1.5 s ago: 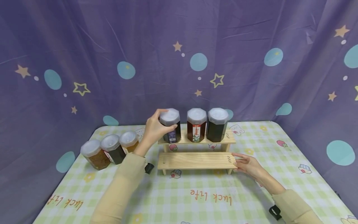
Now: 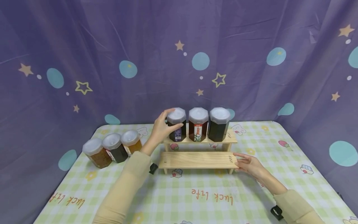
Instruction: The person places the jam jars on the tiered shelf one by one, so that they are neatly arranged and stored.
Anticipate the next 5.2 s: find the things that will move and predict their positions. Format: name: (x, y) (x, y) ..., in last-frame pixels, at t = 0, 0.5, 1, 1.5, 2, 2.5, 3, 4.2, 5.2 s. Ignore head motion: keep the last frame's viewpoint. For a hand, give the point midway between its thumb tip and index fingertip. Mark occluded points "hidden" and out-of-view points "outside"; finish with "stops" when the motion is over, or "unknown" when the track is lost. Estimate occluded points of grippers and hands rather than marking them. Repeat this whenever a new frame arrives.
left hand: (174, 116) (168, 118) (158, 125) (142, 133) (124, 138) (112, 141) (101, 144) (92, 145) (92, 145)

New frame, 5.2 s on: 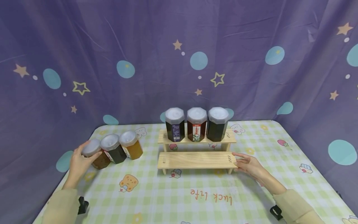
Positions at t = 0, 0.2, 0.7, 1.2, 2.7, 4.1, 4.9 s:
amber brown jam jar: (96, 154) (96, 154) (96, 155) (93, 157) (118, 158) (169, 153) (192, 153)
left hand: (90, 146) (90, 146) (90, 145) (88, 148) (113, 151) (167, 148) (191, 148)

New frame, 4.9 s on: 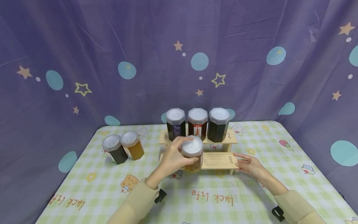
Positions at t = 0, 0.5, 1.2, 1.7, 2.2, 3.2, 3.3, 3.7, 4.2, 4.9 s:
amber brown jam jar: (192, 154) (204, 153) (215, 152) (219, 151) (221, 152) stops
left hand: (192, 149) (204, 147) (215, 146) (219, 145) (222, 145) (223, 147) (223, 147) (223, 147) (218, 147) (197, 146)

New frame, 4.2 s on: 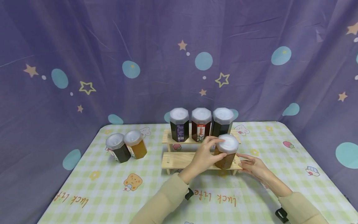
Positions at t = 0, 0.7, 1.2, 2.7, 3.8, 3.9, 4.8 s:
left hand: (221, 148) (200, 146) (176, 142) (129, 141) (116, 138) stops

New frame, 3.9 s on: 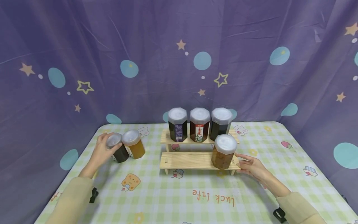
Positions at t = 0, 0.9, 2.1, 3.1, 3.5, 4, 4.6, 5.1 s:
dark gray jam jar: (117, 148) (117, 148) (113, 148) (118, 153) (127, 153) (141, 153) (162, 153) (174, 152)
left hand: (113, 138) (113, 140) (108, 142) (112, 148) (121, 147) (138, 148) (160, 147) (172, 147)

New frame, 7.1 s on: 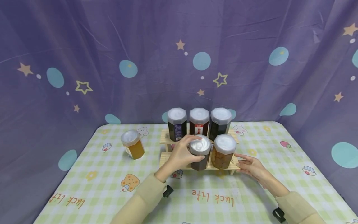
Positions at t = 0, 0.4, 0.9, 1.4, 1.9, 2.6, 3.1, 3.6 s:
left hand: (199, 148) (200, 147) (200, 148) (200, 148) (191, 149) (172, 147) (160, 145) (146, 143)

